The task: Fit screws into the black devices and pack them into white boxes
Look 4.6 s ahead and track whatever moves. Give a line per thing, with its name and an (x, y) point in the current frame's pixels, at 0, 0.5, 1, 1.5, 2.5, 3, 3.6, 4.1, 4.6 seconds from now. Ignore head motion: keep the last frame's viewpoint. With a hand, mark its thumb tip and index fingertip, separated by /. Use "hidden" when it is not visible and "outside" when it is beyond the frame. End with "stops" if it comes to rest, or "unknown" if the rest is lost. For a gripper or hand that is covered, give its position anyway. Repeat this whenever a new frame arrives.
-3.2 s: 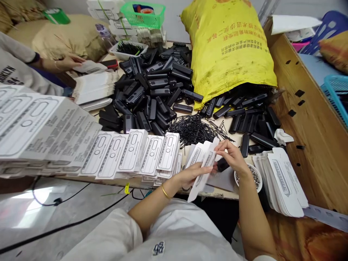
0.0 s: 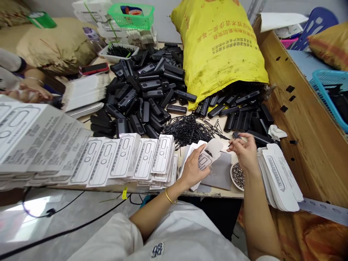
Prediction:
white printed box: (206, 158) (209, 162) (205, 161) (183, 152) (144, 145) stops
white printed box: hidden hidden hidden (203, 161) (203, 161) (203, 161) (203, 161) (200, 164) (203, 178)
black plastic device: (208, 153) (211, 160) hidden hidden hidden hidden hidden hidden hidden
black plastic device: (237, 136) (237, 136) (237, 136) (237, 136) (225, 144) (215, 158) (232, 170) (220, 151) (220, 151)
left hand: (207, 166)/(206, 144) (209, 171)/(212, 153) (212, 171)/(204, 149) (188, 159)/(178, 134) (229, 145)/(224, 138) (213, 151)/(212, 152) (229, 173)/(229, 163) (200, 169)/(196, 148) (208, 165)/(214, 160)
right hand: (230, 141)/(235, 136) (218, 153)/(221, 144) (210, 160)/(206, 156) (239, 159)/(232, 152) (241, 169)/(241, 168) (229, 167)/(227, 165) (249, 168)/(248, 166) (202, 152)/(202, 148) (218, 151)/(221, 152)

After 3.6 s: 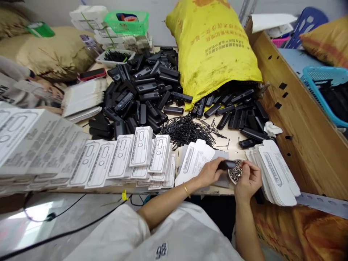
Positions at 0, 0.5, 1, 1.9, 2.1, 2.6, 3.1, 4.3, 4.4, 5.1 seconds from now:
white printed box: (200, 159) (197, 161) (199, 173) (198, 176) (203, 174) (197, 155) (201, 162) (200, 153) (202, 152) (200, 154)
black plastic device: (226, 165) (215, 147) (215, 147) (215, 147) (215, 147) (213, 152) (220, 163) (201, 148) (204, 148) hidden
left hand: (225, 169)/(225, 160) (197, 166)/(193, 146) (202, 161)/(210, 156) (206, 158)/(194, 142) (203, 156)/(197, 139) (199, 159)/(192, 148) (201, 170)/(204, 153) (207, 159)/(199, 139) (208, 159)/(200, 139) (208, 161)/(202, 140)
right hand: (244, 164)/(243, 161) (199, 150)/(199, 145) (213, 147)/(216, 148) (209, 149)/(205, 150) (213, 147)/(211, 148) (213, 158)/(218, 146) (217, 152)/(229, 165) (226, 136)/(230, 137) (229, 136)/(236, 134) (204, 148)/(203, 147)

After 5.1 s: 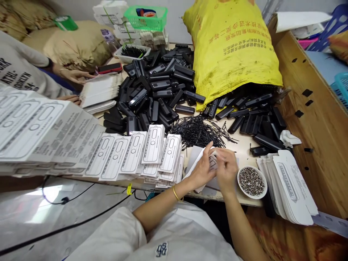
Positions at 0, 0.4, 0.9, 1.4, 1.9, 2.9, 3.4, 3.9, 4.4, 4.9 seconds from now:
white printed box: (213, 160) (212, 159) (179, 149) (168, 157) (165, 162) (164, 159) stops
black plastic device: hidden hidden hidden hidden hidden hidden (228, 136) (216, 153) (220, 157) (216, 157)
left hand: (219, 168)/(214, 145) (218, 166)/(212, 144) (187, 137)/(175, 128) (176, 145)/(168, 135) (178, 146)/(176, 135) (216, 177)/(211, 156) (214, 157)/(219, 143) (224, 153)/(217, 147) (219, 148)/(222, 151) (216, 149)/(218, 151)
right hand: (218, 154)/(216, 153) (215, 162)/(211, 156) (227, 165)/(226, 154) (177, 182)/(185, 156) (168, 186)/(178, 156) (228, 148)/(228, 143) (229, 141)/(224, 141) (248, 174)/(246, 177) (237, 173)/(238, 171) (232, 171)/(230, 169)

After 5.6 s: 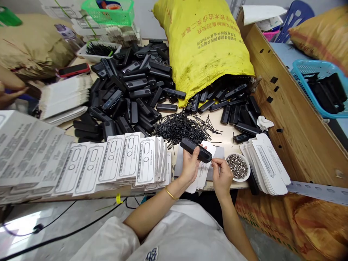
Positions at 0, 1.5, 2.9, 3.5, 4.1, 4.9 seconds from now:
white printed box: (202, 174) hidden (196, 164) (200, 171) (199, 178) (209, 180)
black plastic device: (196, 150) (201, 139) (224, 150) stops
left hand: (201, 145)/(195, 144) (207, 140)/(196, 131) (203, 164)/(206, 156) (207, 160)/(202, 143) (207, 160)/(193, 142) (213, 187)/(212, 163)
right hand: (214, 161)/(212, 161) (193, 169)/(194, 157) (207, 145)/(212, 147) (211, 149)/(209, 151) (207, 150)/(207, 151) (214, 153)/(212, 154)

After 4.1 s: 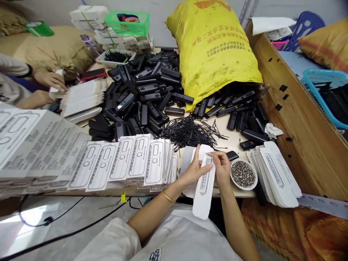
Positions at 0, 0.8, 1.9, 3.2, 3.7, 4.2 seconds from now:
white printed box: (205, 183) (215, 186) (202, 156) (209, 154) (208, 155) (208, 158)
black plastic device: (231, 156) (231, 156) (204, 152) hidden (208, 153) (209, 157)
thin black stick: hidden hidden (220, 140) (216, 150) (214, 155) hidden
left hand: (213, 165)/(199, 146) (219, 193)/(219, 168) (207, 160)/(200, 143) (208, 159)/(215, 146) (210, 160)/(207, 142) (212, 166)/(207, 147)
right hand: (214, 154)/(213, 155) (221, 158)/(218, 159) (223, 138)/(224, 140) (217, 149)/(218, 150) (216, 155)/(217, 154) (216, 151)/(214, 154)

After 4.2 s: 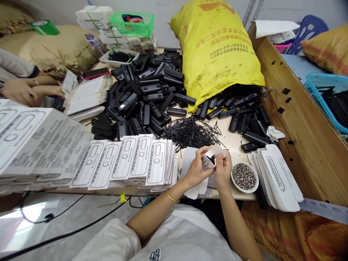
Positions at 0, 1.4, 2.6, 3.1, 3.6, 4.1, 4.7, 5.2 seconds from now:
white printed box: (210, 159) (208, 166) (208, 165) (216, 165) (208, 131) (203, 131) (203, 131) (203, 134)
black plastic device: (211, 159) (209, 167) (207, 166) hidden hidden hidden hidden hidden
left hand: (214, 167)/(209, 149) (215, 174)/(207, 158) (213, 173)/(209, 156) (214, 169)/(217, 153) (226, 150)/(229, 143) (213, 155)/(218, 147) (212, 152)/(220, 146) (211, 159)/(221, 153)
right hand: (218, 153)/(216, 155) (217, 164)/(215, 158) (216, 165)/(215, 157) (233, 162)/(233, 158) (232, 148)/(219, 146) (223, 146)/(216, 145) (225, 145)/(224, 144) (218, 149)/(217, 150)

